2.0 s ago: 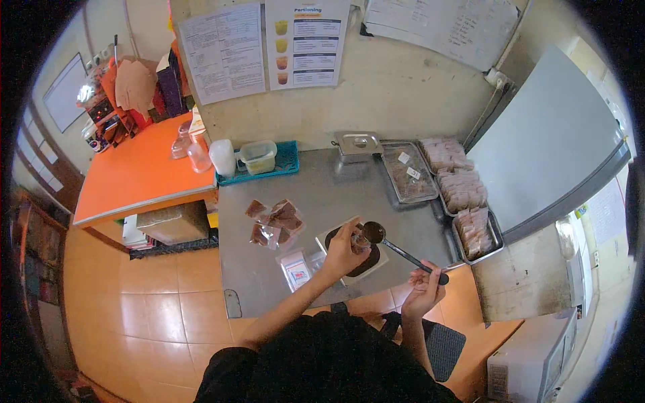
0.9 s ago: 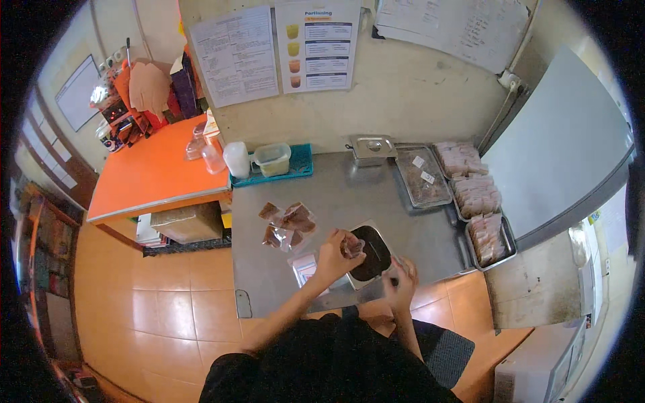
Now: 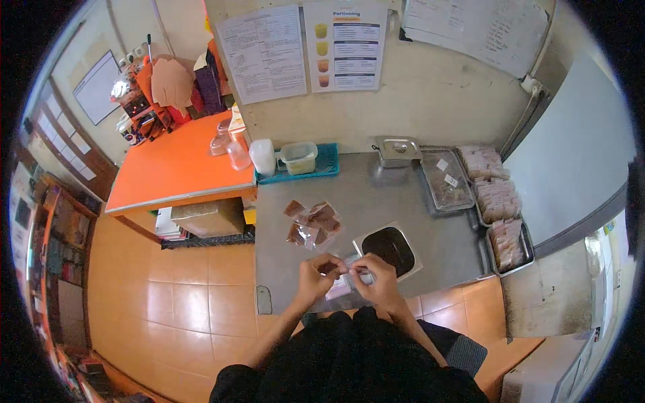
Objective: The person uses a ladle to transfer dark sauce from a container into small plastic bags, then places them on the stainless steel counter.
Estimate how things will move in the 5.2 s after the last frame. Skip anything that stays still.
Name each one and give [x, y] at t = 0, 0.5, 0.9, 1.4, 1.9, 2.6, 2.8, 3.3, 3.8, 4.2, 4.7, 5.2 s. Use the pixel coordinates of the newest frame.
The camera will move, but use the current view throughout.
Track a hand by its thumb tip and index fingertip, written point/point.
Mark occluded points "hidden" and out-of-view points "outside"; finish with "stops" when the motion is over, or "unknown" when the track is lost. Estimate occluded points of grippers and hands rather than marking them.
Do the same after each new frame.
black ladle: [387, 283] [387, 283] [387, 283] [387, 283] [387, 283] hidden hidden hidden [385, 285] [391, 262] [397, 274] [415, 258]
small plastic sauce bag: [341, 270] [326, 271] [304, 240] [308, 233] [308, 233] hidden hidden hidden hidden hidden hidden hidden
small plastic sauce bag: hidden hidden hidden [331, 273] [336, 277] [344, 274] [347, 273] [353, 270] [338, 275] [338, 270] [333, 268] [349, 242]
left hand: [342, 268]/[340, 266] [311, 259]/[312, 259] [310, 246]/[308, 242] [331, 268]/[335, 269] [332, 266]/[332, 261] [369, 262]/[357, 230] [371, 265]/[360, 231] [358, 289]/[351, 250] [349, 281]/[343, 265] [351, 276]/[342, 263] [346, 272]/[340, 268] [362, 248]/[350, 217]
right hand: [355, 269]/[357, 266] [340, 270]/[345, 264] [349, 277]/[353, 270] [337, 277]/[341, 268] [342, 277]/[344, 273] [353, 267]/[355, 263] [356, 265]/[362, 251] [364, 274]/[366, 268] [383, 286]/[392, 283] [394, 267]/[395, 265] [412, 280]/[405, 277] [441, 276]/[433, 272]

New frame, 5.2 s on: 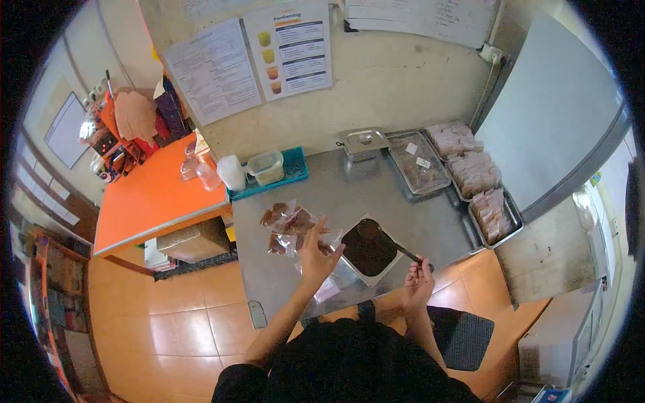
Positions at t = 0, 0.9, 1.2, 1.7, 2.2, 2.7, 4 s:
black ladle: [397, 247] [418, 242] [421, 242] [416, 243] [418, 243] [423, 234] hidden
small plastic sauce bag: [326, 243] [372, 237] [376, 236] [374, 236] [375, 237] [368, 237] [339, 257]
left hand: [341, 247]/[323, 219] [381, 246]/[366, 209] [385, 244]/[371, 207] [383, 243]/[369, 208] [386, 242]/[371, 209] [378, 246]/[363, 214] [339, 256]/[337, 251]
right hand: [428, 261]/[419, 258] [456, 258]/[447, 253] [462, 258]/[452, 255] [456, 258]/[446, 252] [457, 258]/[448, 252] [464, 257]/[451, 251] [347, 250]/[351, 248]

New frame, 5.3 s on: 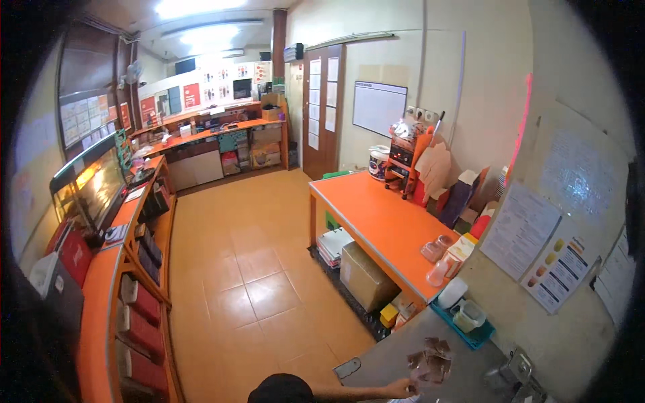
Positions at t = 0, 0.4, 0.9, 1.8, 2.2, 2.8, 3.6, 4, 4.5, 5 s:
small plastic sauce bag: hidden hidden hidden [419, 398] outside outside outside outside [445, 398] outside
left hand: [414, 390]/[418, 387] [415, 395]/[416, 393] [415, 397]/[418, 393] [416, 401]/[424, 390] outside/[434, 393] outside/[420, 399] outside outside outside/[462, 390] outside/[470, 398]
right hand: [422, 399]/[427, 400] [422, 399]/[426, 400] [420, 400]/[425, 398] [427, 400]/[429, 400] outside outside outside outside outside outside

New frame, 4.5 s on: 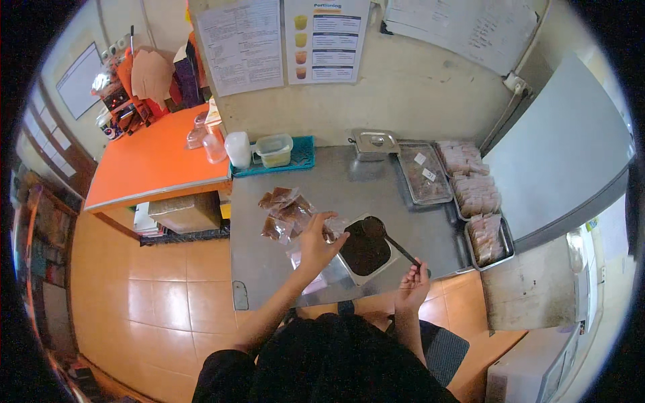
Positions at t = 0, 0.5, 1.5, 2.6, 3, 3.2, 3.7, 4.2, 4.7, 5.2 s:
black ladle: [395, 245] [408, 243] [414, 247] [368, 278] [368, 278] [368, 278] [368, 278] [368, 278] [368, 278] hidden
small plastic sauce bag: [334, 230] [357, 232] [370, 235] [363, 250] [341, 255] [329, 261] [290, 226] [292, 218] [292, 218] hidden
left hand: [345, 235]/[334, 217] [367, 240]/[353, 212] [380, 242]/[369, 210] [367, 251]/[359, 242] [332, 249]/[333, 249] [324, 257]/[324, 256] [295, 230]/[291, 225] [310, 267]/[312, 267] [310, 265]/[312, 263] [325, 272]/[323, 272]
right hand: [427, 265]/[418, 260] [442, 264]/[433, 259] [451, 268]/[440, 261] [377, 251]/[379, 246] [354, 250]/[357, 248] [336, 255]/[338, 253] [328, 270]/[329, 266] [327, 278]/[328, 270] [323, 270]/[324, 267] [331, 272]/[332, 270]

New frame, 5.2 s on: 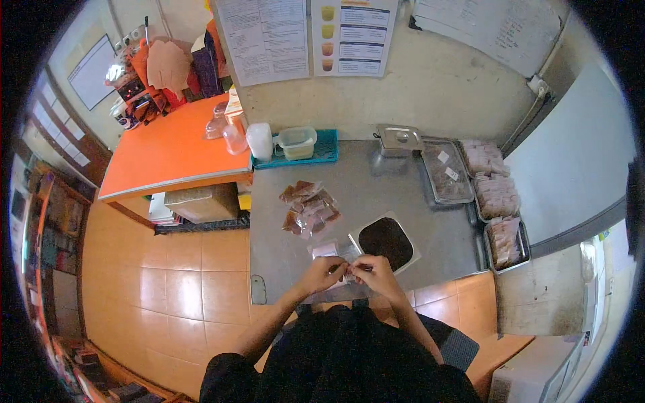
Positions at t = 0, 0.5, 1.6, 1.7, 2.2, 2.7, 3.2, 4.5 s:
black ladle: hidden hidden [394, 259] [390, 253] [395, 261] [415, 244] [420, 255] [437, 253]
small plastic sauce bag: [347, 271] [349, 270] [353, 271] [355, 273] [352, 267] [348, 222] [372, 229] [397, 235]
left hand: [347, 269]/[345, 269] [354, 277]/[350, 255] [363, 280]/[352, 254] [368, 283]/[353, 253] [361, 280]/[352, 253] [359, 229]/[347, 209] [383, 236]/[368, 201] [410, 246]/[399, 205]
right hand: [353, 270]/[354, 267] [366, 262]/[367, 258] [401, 257]/[399, 254] [396, 259]/[395, 255] [412, 266]/[406, 265] [445, 265]/[437, 260] [449, 275]/[440, 270] [471, 279]/[461, 272]

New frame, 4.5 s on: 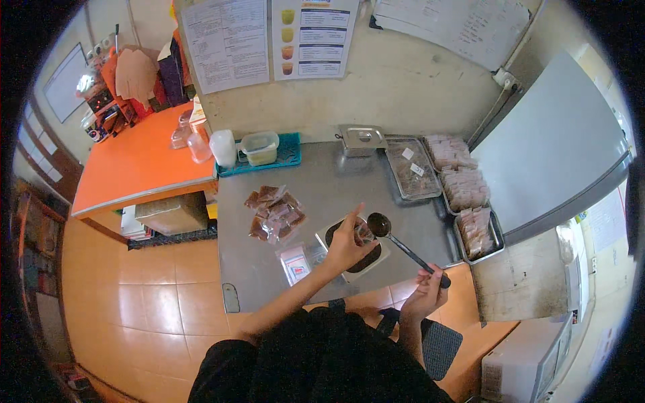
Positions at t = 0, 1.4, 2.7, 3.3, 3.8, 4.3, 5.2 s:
black ladle: [405, 249] hidden [358, 271] stops
small plastic sauce bag: [362, 234] [329, 266] [247, 256] [251, 240] [253, 231] [257, 228] [238, 229]
small plastic sauce bag: hidden hidden [277, 221] [251, 233] hidden hidden hidden
small plastic sauce bag: hidden hidden hidden hidden [284, 205] [258, 219] hidden
left hand: [376, 243]/[362, 204] [323, 258]/[322, 257] [243, 242]/[257, 243] [241, 228]/[259, 229] [241, 220]/[255, 222] [246, 221]/[261, 222] [223, 220]/[236, 217]
right hand: [441, 271]/[431, 265] [345, 261]/[347, 257] [285, 217]/[285, 212] [253, 223]/[251, 220] [292, 193]/[289, 186] [260, 204]/[257, 204] [277, 238]/[281, 222]

